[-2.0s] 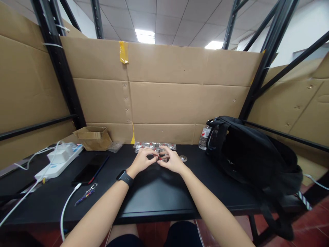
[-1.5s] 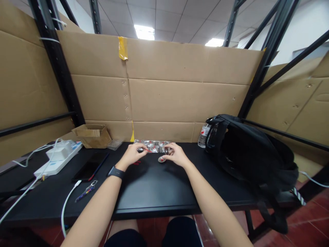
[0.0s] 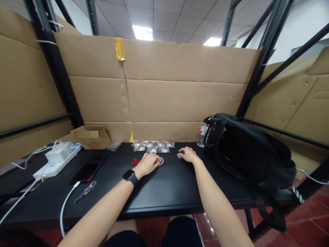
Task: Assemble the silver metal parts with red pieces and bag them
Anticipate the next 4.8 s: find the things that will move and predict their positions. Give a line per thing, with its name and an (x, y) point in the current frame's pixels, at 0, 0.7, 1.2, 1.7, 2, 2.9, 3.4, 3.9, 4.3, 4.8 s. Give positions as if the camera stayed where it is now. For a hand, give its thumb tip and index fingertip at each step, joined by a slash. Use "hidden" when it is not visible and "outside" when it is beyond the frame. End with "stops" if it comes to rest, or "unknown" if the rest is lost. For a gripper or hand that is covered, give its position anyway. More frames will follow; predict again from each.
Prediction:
silver metal disc: (160, 161) (159, 155) (173, 150) (180, 155) hidden hidden hidden hidden hidden hidden
clear plastic bag: (163, 149) (163, 149) (163, 149) (163, 149) (162, 148) (164, 153) (165, 155) (168, 147) (162, 153) (157, 152)
small red piece: hidden (158, 155) (145, 153) (138, 159) hidden hidden hidden hidden hidden hidden
left hand: (160, 162)/(160, 164) (157, 155)/(157, 153) (143, 152)/(143, 152) (134, 158)/(137, 156) (139, 157)/(141, 156) (155, 161)/(159, 153) (159, 164)/(160, 164) (158, 160)/(159, 157) (159, 152)/(157, 146) (153, 149)/(152, 143)
right hand: (179, 154)/(179, 152) (155, 164)/(154, 152) (171, 157)/(171, 150) (177, 158)/(178, 152) (165, 155)/(163, 147) (168, 150)/(165, 149) (167, 147)/(166, 146) (174, 140)/(174, 139) (167, 145)/(167, 142) (162, 154)/(163, 143)

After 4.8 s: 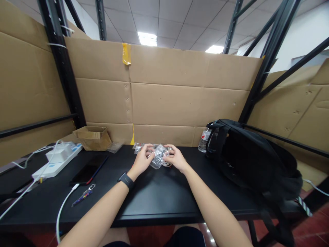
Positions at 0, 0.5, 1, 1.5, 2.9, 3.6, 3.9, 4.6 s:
clear plastic bag: (159, 156) (160, 153) (111, 135) (118, 143) (115, 147) stops
silver metal disc: (167, 163) (167, 163) (167, 163) (166, 162) (166, 156) (158, 157) (170, 154) (182, 159)
small red piece: hidden hidden hidden hidden hidden (156, 160) (142, 155) (139, 161)
left hand: (154, 153)/(154, 146) (156, 158)/(160, 156) (115, 141)/(117, 137) (119, 147)/(115, 139) (135, 147)/(136, 144) (155, 159)/(156, 160) (141, 155)/(141, 156) (139, 160)/(139, 160)
right hand: (163, 159)/(165, 147) (164, 155)/(166, 148) (166, 154)/(167, 148) (165, 156)/(166, 150) (163, 161)/(163, 153) (159, 164)/(158, 153) (169, 160)/(167, 151) (182, 162)/(180, 157)

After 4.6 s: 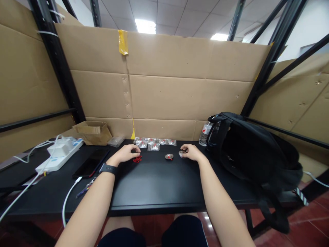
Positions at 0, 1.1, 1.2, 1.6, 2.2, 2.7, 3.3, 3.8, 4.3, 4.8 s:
clear plastic bag: (154, 147) (154, 147) (154, 147) (154, 147) (154, 147) (154, 147) (154, 147) (160, 151) (166, 155) (167, 152)
silver metal disc: (169, 156) (158, 160) (158, 159) (157, 161) (178, 148) (182, 154) (182, 153) (182, 153) hidden hidden
small red piece: hidden (160, 163) (160, 163) (160, 165) (143, 153) (139, 156) hidden hidden hidden hidden
left hand: (140, 154)/(140, 154) (159, 159)/(160, 159) (159, 160)/(160, 159) (159, 162)/(159, 163) (142, 151)/(140, 152) (139, 156)/(139, 155) (142, 154)/(142, 154) (143, 155)/(144, 155) (145, 155)/(145, 156) (147, 156)/(147, 157)
right hand: (183, 156)/(181, 150) (161, 160)/(159, 158) (161, 160)/(159, 158) (161, 160)/(158, 159) (178, 146)/(178, 143) (185, 152)/(184, 151) (175, 150)/(172, 146) (161, 157)/(160, 148) (168, 151)/(165, 150) (174, 145)/(169, 140)

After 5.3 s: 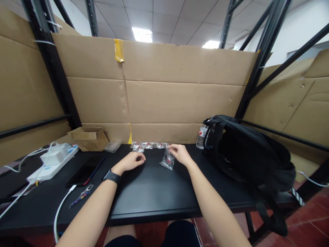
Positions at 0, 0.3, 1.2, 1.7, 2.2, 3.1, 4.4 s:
clear plastic bag: (168, 158) (169, 156) (157, 154) (157, 156) (156, 151) (110, 141) (112, 145)
silver metal disc: hidden (165, 162) (164, 161) (164, 161) (164, 161) (162, 161) (158, 153)
left hand: (144, 161)/(145, 162) (145, 161)/(146, 162) (155, 154)/(156, 156) (154, 154)/(150, 155) (152, 152)/(154, 145) (110, 142)/(110, 141) (156, 156)/(156, 157)
right hand: (170, 150)/(167, 149) (173, 146)/(170, 144) (161, 153)/(162, 144) (159, 157)/(157, 152) (160, 157)/(161, 142) (162, 154)/(161, 145) (156, 158)/(157, 150)

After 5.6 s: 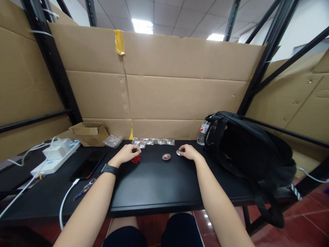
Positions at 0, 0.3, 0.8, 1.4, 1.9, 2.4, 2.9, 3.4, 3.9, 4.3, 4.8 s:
clear plastic bag: (139, 145) (139, 145) (139, 145) (139, 145) (140, 145) (159, 156) (163, 158) (166, 155) (167, 149) (164, 148) (160, 148)
silver metal disc: (166, 157) (166, 157) (158, 158) (181, 151) (181, 152) (181, 152) (181, 152) hidden hidden hidden hidden
small red piece: (166, 157) (166, 157) (159, 163) (138, 156) hidden hidden hidden hidden hidden hidden hidden
left hand: (140, 152)/(140, 154) (144, 154)/(144, 155) (157, 159)/(159, 159) (138, 157)/(137, 157) (141, 149)/(141, 146) (155, 161)/(159, 160) (156, 157)/(158, 158) (156, 159)/(159, 155) (156, 164)/(160, 162) (157, 150)/(158, 145) (157, 150)/(156, 151)
right hand: (180, 154)/(178, 152) (177, 157)/(172, 151) (159, 159)/(158, 157) (181, 147)/(179, 147) (183, 148)/(181, 145) (166, 158)/(163, 150) (164, 165)/(161, 157) (168, 149)/(165, 151) (171, 142)/(168, 143) (171, 140)/(170, 139) (163, 150)/(167, 140)

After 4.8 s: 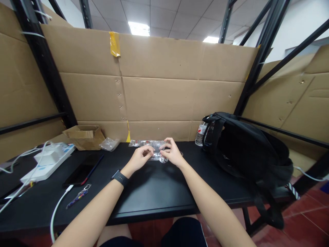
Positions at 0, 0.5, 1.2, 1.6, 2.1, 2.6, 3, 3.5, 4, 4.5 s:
clear plastic bag: (158, 151) (156, 150) (123, 137) (111, 143) (112, 143) (113, 143) (112, 144) stops
silver metal disc: (163, 159) (163, 159) (163, 159) (163, 159) (164, 158) (164, 159) (163, 157) (156, 153) (173, 151) (178, 154)
small red piece: hidden hidden hidden hidden hidden hidden hidden (157, 154) (139, 156) (136, 160)
left hand: (154, 153)/(154, 154) (151, 149)/(154, 142) (124, 139)/(125, 138) (111, 144)/(110, 145) (118, 146)/(113, 148) (118, 149)/(114, 148) (125, 145)/(118, 135) (156, 155)/(156, 155) (136, 156)/(137, 157) (132, 160)/(135, 159)
right hand: (161, 152)/(165, 142) (160, 153)/(161, 142) (164, 148)/(166, 140) (164, 151)/(164, 144) (164, 165)/(161, 157) (165, 166)/(161, 160) (162, 164)/(159, 153) (155, 160)/(155, 147) (172, 155)/(171, 149) (179, 158)/(178, 153)

